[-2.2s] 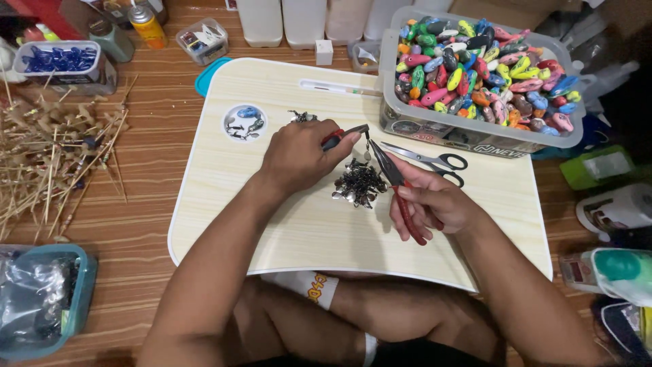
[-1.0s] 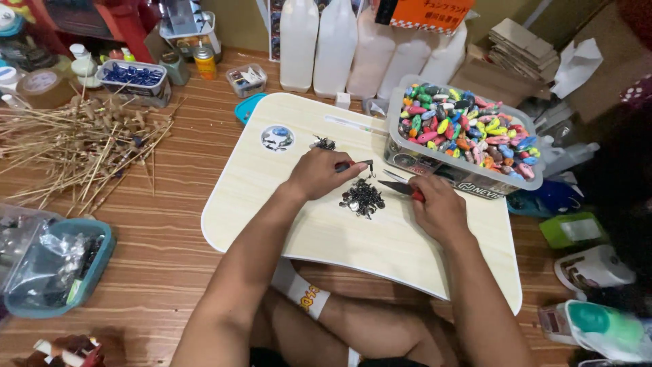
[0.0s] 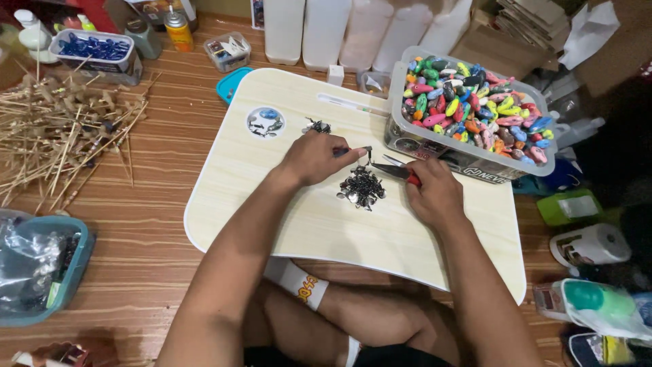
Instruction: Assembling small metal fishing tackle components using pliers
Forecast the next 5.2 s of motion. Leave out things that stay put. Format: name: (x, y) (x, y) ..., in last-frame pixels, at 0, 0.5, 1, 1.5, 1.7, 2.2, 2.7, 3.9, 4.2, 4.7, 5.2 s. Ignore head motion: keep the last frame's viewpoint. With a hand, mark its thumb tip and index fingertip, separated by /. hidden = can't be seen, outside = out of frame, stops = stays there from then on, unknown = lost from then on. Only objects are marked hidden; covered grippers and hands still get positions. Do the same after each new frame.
red-handled needle-nose pliers: (412, 177) (413, 174) (416, 174) (417, 174) (417, 177) (414, 179) (415, 176) (425, 174) (426, 173) (432, 172) (434, 175)
pliers with blue and red grips: (339, 152) (342, 151) (344, 153) (344, 152) (344, 153) (345, 157) (337, 145) (300, 124) (298, 120) (336, 162) (343, 173)
black hook with swivel and spinner blade: (369, 158) (370, 156) (372, 158) (374, 157) (374, 157) (373, 163) (365, 150) (325, 125) hidden hidden hidden
left hand: (359, 152)/(343, 162) (361, 151)/(344, 161) (366, 154)/(349, 159) (365, 151)/(346, 160) (365, 151)/(347, 159) (365, 157)/(347, 162) (357, 144)/(340, 150) (318, 123)/(301, 125) (316, 124)/(297, 120) (347, 177)/(346, 171) (349, 186)/(348, 180)
right hand: (410, 184)/(407, 169) (413, 178)/(417, 169) (411, 176)/(422, 171) (417, 174)/(426, 169) (412, 182)/(423, 172) (413, 177)/(421, 175) (414, 183)/(419, 171) (408, 174)/(412, 164) (409, 174)/(413, 163) (412, 166)/(415, 164) (417, 165)/(407, 172)

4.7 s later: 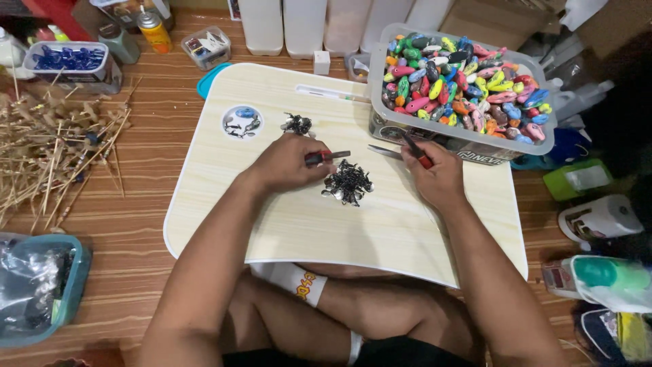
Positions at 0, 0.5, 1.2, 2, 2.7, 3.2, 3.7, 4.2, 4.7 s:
red-handled needle-nose pliers: (423, 159) (425, 162) (426, 158) (405, 167) (388, 181) (391, 183) (389, 184) (386, 185) (383, 186)
pliers with blue and red grips: (316, 158) (327, 169) (328, 158) (333, 154) stops
left hand: (329, 173)/(328, 167) (333, 182)/(333, 175) (342, 167)/(337, 167) (354, 163)/(350, 166) (363, 171)/(357, 161) (359, 178)/(357, 164) (355, 174)/(354, 163) (356, 168)/(353, 156) (357, 176)/(353, 161)
right hand: (400, 154)/(404, 152) (406, 152)/(396, 161) (402, 151)/(394, 159) (383, 160)/(382, 149) (369, 163)/(370, 160) (371, 163)/(375, 162) (370, 164)/(372, 161) stops

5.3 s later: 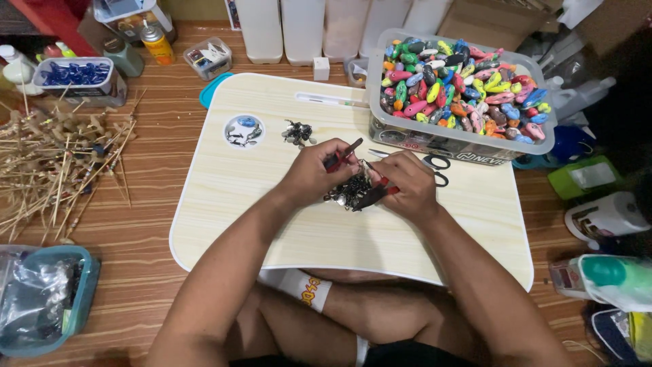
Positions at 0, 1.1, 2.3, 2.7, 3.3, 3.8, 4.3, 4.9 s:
red-handled needle-nose pliers: (385, 189) (414, 164) (405, 165) (404, 175) (403, 175) (414, 166) (413, 167) (389, 180)
pliers with blue and red grips: (334, 160) (338, 160) (344, 160) (344, 163) (346, 162) (351, 155) (324, 140) (325, 140)
black hook with swivel and spinner blade: (365, 165) (374, 168) (376, 150) (379, 154) (377, 154) (382, 149) (358, 139) (359, 138)
left hand: (355, 172)/(354, 162) (360, 167)/(359, 158) (347, 147)/(360, 156) (345, 155)/(363, 165) (352, 159)/(356, 173) (360, 153)/(351, 168) (338, 141)/(324, 148) (340, 139)/(326, 145)
right hand: (370, 170)/(372, 167) (385, 166)/(382, 170) (384, 152)/(386, 155) (385, 156)/(388, 163) (383, 158)/(386, 163) (388, 154)/(389, 159) (400, 171)/(395, 130) (384, 193)/(375, 148)

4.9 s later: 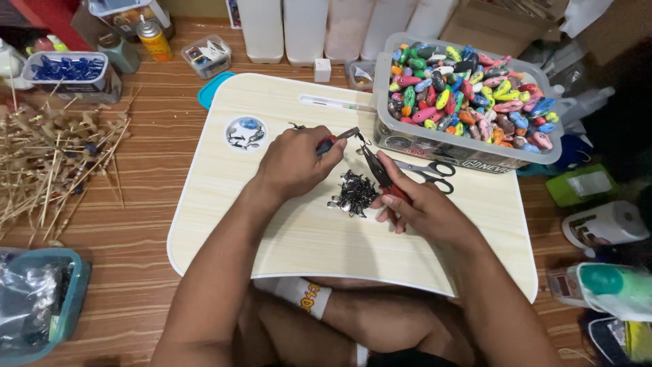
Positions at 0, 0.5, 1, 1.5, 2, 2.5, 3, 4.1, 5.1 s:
red-handled needle-nose pliers: (391, 187) (385, 185) (384, 184) (382, 184) (386, 190) (384, 189) (385, 189) (417, 177) (411, 183)
pliers with blue and red grips: (327, 145) (332, 151) (334, 149) (333, 149) (322, 143) (329, 148) (333, 150) (332, 157) (334, 162)
black hook with swivel and spinner blade: (362, 144) (362, 146) (366, 145) (365, 145) (356, 143) (362, 147) (363, 148) (362, 159) (365, 166)
left hand: (342, 145)/(327, 150) (349, 147)/(331, 156) (352, 141)/(337, 153) (352, 143)/(337, 155) (343, 136)/(323, 146) (349, 141)/(330, 155) (351, 142)/(331, 157) (352, 152)/(333, 162) (354, 163)/(332, 171)
right hand: (386, 200)/(377, 154) (380, 193)/(372, 151) (382, 189)/(379, 148) (379, 189)/(377, 146) (393, 194)/(380, 153) (389, 195)/(374, 157) (377, 201)/(375, 153) (415, 186)/(397, 160) (410, 195)/(389, 172)

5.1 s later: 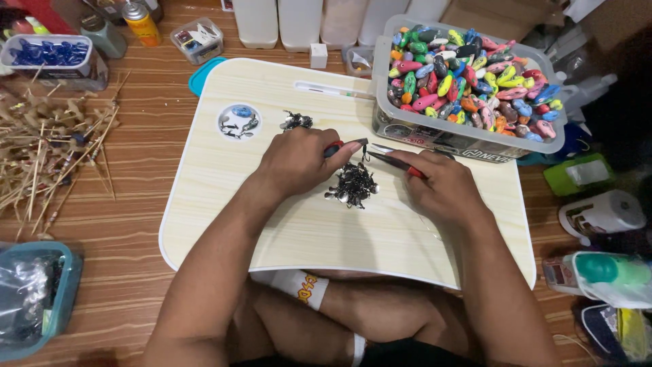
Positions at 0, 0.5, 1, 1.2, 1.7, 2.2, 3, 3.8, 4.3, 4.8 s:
red-handled needle-nose pliers: (412, 170) (408, 173) (407, 171) (412, 167) (417, 170) (432, 149) (425, 156) (414, 172) (412, 177) (404, 178)
pliers with blue and red grips: (333, 149) (333, 150) (334, 148) (329, 140) (349, 154) (352, 150) (344, 142) (349, 152) stops
black hook with swivel and spinner blade: (365, 153) (364, 155) (366, 151) (363, 141) (384, 154) (393, 153) (367, 138) (370, 147) (371, 150) (364, 151)
left hand: (353, 149)/(330, 158) (354, 149)/(331, 160) (354, 146)/(333, 157) (351, 132)/(329, 151) (372, 149)/(352, 165) (376, 154)/(372, 153) (362, 149)/(371, 132) (368, 156)/(377, 136) (366, 158)/(379, 143) (360, 162)/(373, 148)
right hand: (411, 182)/(389, 158) (411, 185)/(389, 162) (403, 179)/(387, 160) (404, 173)/(389, 151) (381, 167)/(387, 159) (411, 146)/(408, 152) (414, 167)/(409, 141) (410, 183)/(399, 163) (404, 186)/(392, 172) (395, 181)/(386, 170)

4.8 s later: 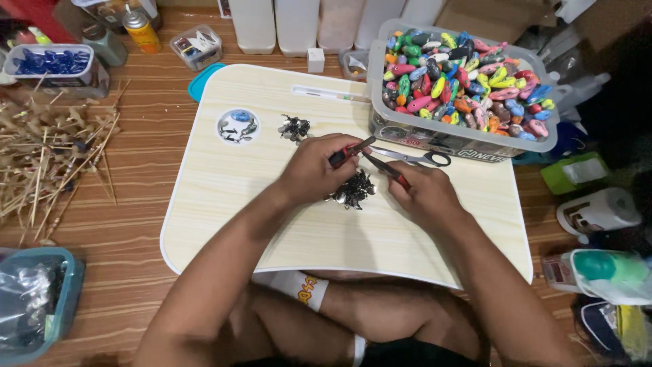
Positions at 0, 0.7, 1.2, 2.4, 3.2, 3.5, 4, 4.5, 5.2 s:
red-handled needle-nose pliers: (400, 179) (415, 162) (417, 161) (391, 174) (393, 175) (400, 171) (402, 176) (416, 164) (411, 169)
pliers with blue and red grips: (343, 155) (298, 127) (302, 123) (333, 156) (336, 151) (336, 147) (347, 155) (343, 159) (341, 158)
black hook with swivel and spinner blade: (360, 154) (309, 132) hidden hidden hidden hidden hidden hidden hidden
black hook with swivel and spinner blade: hidden hidden hidden hidden (350, 163) (359, 161) (368, 168) (374, 163) (373, 164)
left hand: (356, 165)/(368, 151) (295, 137)/(305, 118) (313, 131)/(314, 117) (339, 172)/(343, 166) (338, 162)/(343, 154) (350, 150)/(354, 151) (362, 161)/(364, 164) (363, 179)/(365, 160) (365, 173)/(369, 153)
right hand: (392, 183)/(382, 172) (407, 169)/(398, 147) (405, 167)/(399, 145) (380, 197)/(380, 186) (379, 187)/(380, 180) (376, 181)/(378, 167) (374, 179)/(376, 172) (387, 168)/(389, 164) (383, 172)/(385, 168)

